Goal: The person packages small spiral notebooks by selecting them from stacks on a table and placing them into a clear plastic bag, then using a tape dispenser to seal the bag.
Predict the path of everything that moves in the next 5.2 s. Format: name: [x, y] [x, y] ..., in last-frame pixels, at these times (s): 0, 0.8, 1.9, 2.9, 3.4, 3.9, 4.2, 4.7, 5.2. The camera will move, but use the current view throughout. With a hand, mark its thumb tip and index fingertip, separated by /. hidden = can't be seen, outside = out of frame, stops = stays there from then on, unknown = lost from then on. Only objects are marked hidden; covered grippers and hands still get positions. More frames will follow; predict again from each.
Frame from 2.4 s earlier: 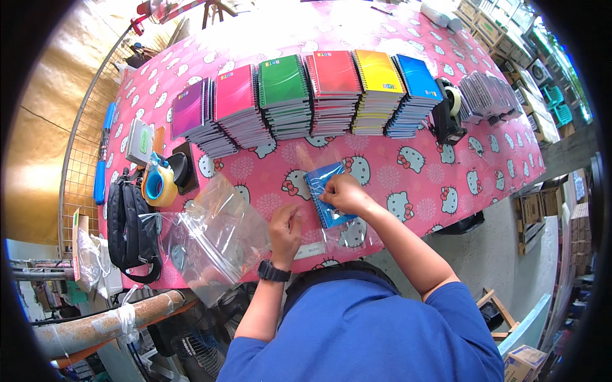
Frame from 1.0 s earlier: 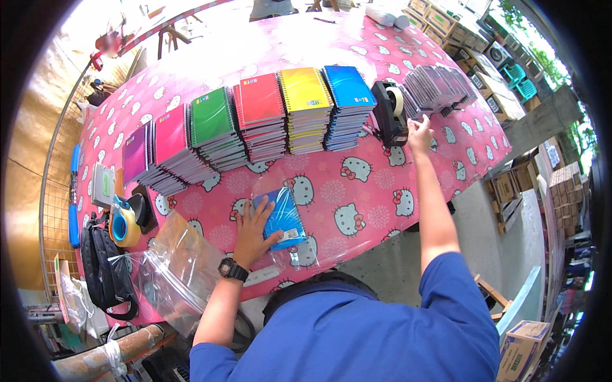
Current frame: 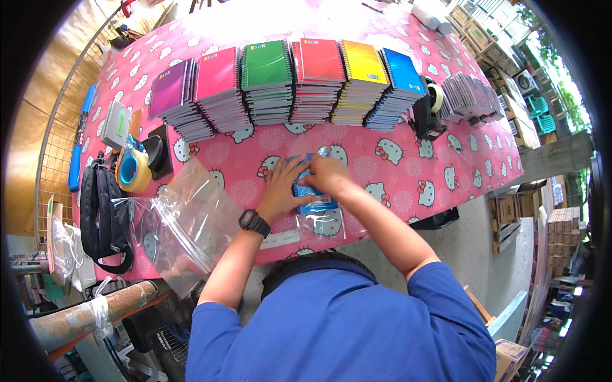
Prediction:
plastic-wrapped bundle of notebooks: [312, 186] [323, 176] [329, 178] [334, 181] [331, 180] [335, 180] [327, 183] [332, 182] [331, 187]
left hand: [314, 201]/[308, 162] [323, 201]/[299, 156] [305, 217]/[323, 184] [317, 224]/[333, 188] [317, 226]/[335, 189] [334, 196]/[317, 152] [331, 200]/[327, 168] [317, 173]/[290, 147] [352, 215]/[338, 182]
right hand: [303, 184]/[318, 168] [335, 201]/[337, 154] [352, 214]/[327, 198] [433, 137]/[432, 141] [339, 178]/[360, 165] [353, 149]/[351, 143] [342, 199]/[339, 184] [322, 180]/[332, 169] [444, 117]/[451, 122]

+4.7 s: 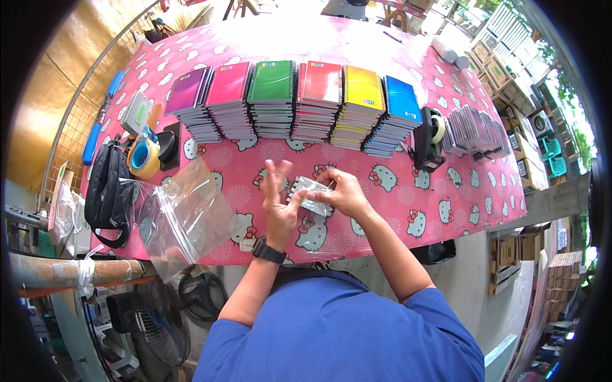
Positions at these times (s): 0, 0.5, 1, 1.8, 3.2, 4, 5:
plastic-wrapped bundle of notebooks: [313, 197] [314, 202] [311, 201] [311, 202] [348, 198] [331, 195] [332, 196]
left hand: [302, 187]/[279, 159] [333, 233]/[323, 199] [325, 232]/[321, 200] [318, 237]/[321, 200] [323, 180]/[307, 138] [315, 232]/[310, 197] [310, 227]/[332, 200]
right hand: [307, 195]/[320, 186] [445, 149]/[453, 154] [436, 143]/[436, 149] [309, 201]/[319, 179] [374, 175]/[373, 149] [346, 229]/[344, 202] [436, 150]/[438, 151]

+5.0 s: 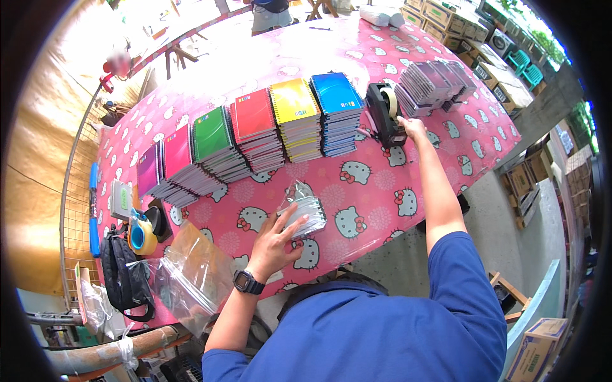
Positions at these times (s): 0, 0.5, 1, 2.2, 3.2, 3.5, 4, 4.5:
left hand: [298, 248]/[306, 218] [296, 250]/[304, 218] [297, 254]/[307, 218] [293, 206]/[294, 202] [318, 244]/[306, 218] [323, 249]/[313, 219] [319, 250]/[311, 219] [316, 248]/[316, 214]
right hand: [400, 120]/[403, 120] [347, 158]/[349, 162] [330, 205]/[337, 186] [307, 202]/[300, 179] [303, 203]/[308, 198] [410, 121]/[412, 123] [382, 147]/[382, 152] [307, 217]/[318, 200]

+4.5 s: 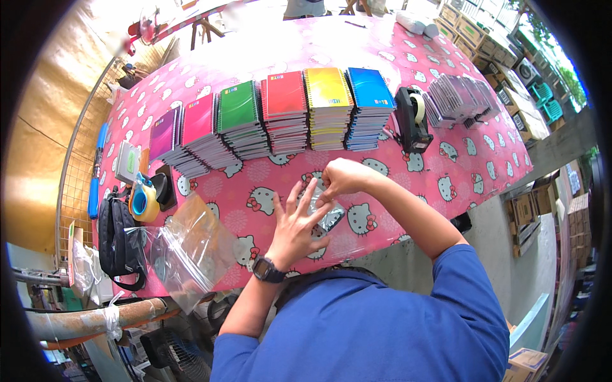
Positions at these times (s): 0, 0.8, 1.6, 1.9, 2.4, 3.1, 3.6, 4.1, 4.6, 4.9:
plastic-wrapped bundle of notebooks: [322, 208] [398, 184] [468, 133] [475, 136] stops
clear plastic sheet: hidden hidden hidden [184, 251] [178, 261] [301, 218] [306, 214] [274, 237] [312, 221] [312, 221]
purple spiral notebook: [164, 134] [164, 134] [164, 134] [164, 134] [164, 134] [164, 134] [164, 134] [163, 130] [144, 184] [241, 206]
left hand: [326, 239]/[333, 204] [386, 180]/[358, 146] [331, 200]/[321, 187] [285, 218]/[283, 212] [172, 286]/[150, 292] [267, 203]/[256, 191] [278, 214]/[269, 195] [248, 210]/[237, 193] [157, 192]/[138, 183] [247, 212]/[241, 197]
right hand: [322, 206]/[335, 192] [372, 215]/[404, 179] [465, 139]/[465, 126] [363, 166]/[360, 161] [188, 216]/[184, 207] [314, 213]/[307, 196] [335, 216]/[328, 193] [167, 159]/[152, 148] [154, 173]/[145, 166] [190, 146]/[184, 135]

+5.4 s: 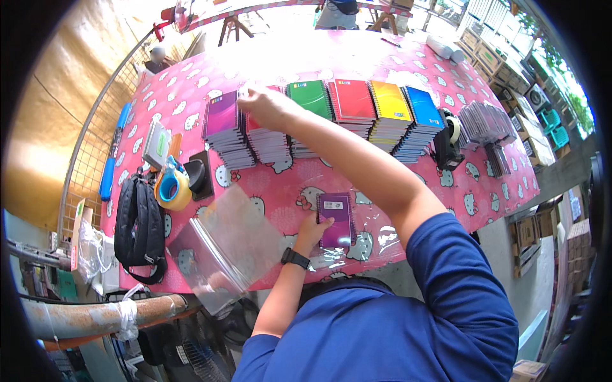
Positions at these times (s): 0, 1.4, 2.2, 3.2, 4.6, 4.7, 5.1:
purple spiral notebook: [335, 220] [315, 215] [313, 211] stops
pink spiral notebook: [265, 105] [332, 220] [319, 211] [319, 228] hidden hidden hidden
green spiral notebook: [309, 98] [291, 98] [337, 220] [331, 214] [337, 193] stops
red spiral notebook: [353, 99] [353, 99] [346, 99] [364, 201] [337, 221] stops
red spiral notebook: hidden hidden hidden [338, 103] [346, 74] [353, 75] [339, 105]
left hand: [328, 219]/[325, 215] [321, 214]/[322, 215] [324, 219]/[324, 215] [319, 211]/[322, 211] [329, 217]/[322, 212] stops
right hand: [246, 117]/[238, 110] [311, 105]/[309, 97] [332, 110]/[325, 103] [390, 173]/[386, 167] [361, 84]/[359, 72] [352, 80]/[347, 71] [350, 118]/[347, 103]

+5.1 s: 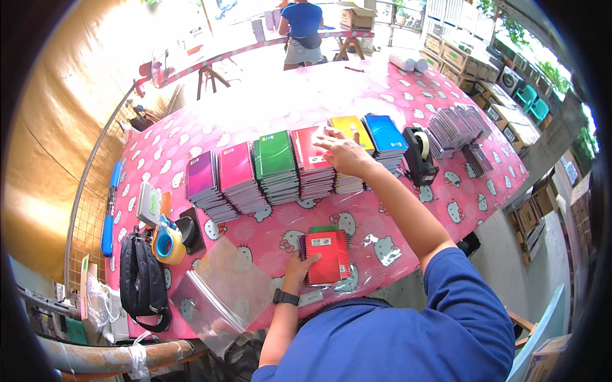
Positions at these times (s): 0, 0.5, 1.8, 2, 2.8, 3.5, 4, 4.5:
clear plastic sheet: [349, 248] [349, 248] [349, 248] [349, 248] [349, 248] [349, 248] [349, 248] [360, 242]
red spiral notebook: [326, 257] [326, 256] [310, 263] [307, 257] [351, 255] hidden hidden hidden
yellow spiral notebook: [352, 131] [346, 132] [327, 245] [325, 249] [345, 244] hidden hidden hidden
blue spiral notebook: [384, 133] [384, 133] [384, 133] [384, 133] [326, 252] [340, 253] [345, 258] [346, 240]
left hand: [318, 254]/[314, 250] [317, 253]/[314, 248] [299, 244]/[309, 246] [318, 254]/[312, 248] [329, 259]/[320, 246] [343, 264]/[321, 232] [340, 266]/[326, 245] [343, 243]/[334, 236]
right hand: [323, 157]/[319, 143] [355, 147]/[352, 137] [329, 277]/[321, 278] [357, 203]/[352, 191] [340, 253]/[355, 226] [344, 262]/[342, 228] [343, 267]/[340, 233] [383, 234]/[385, 230]

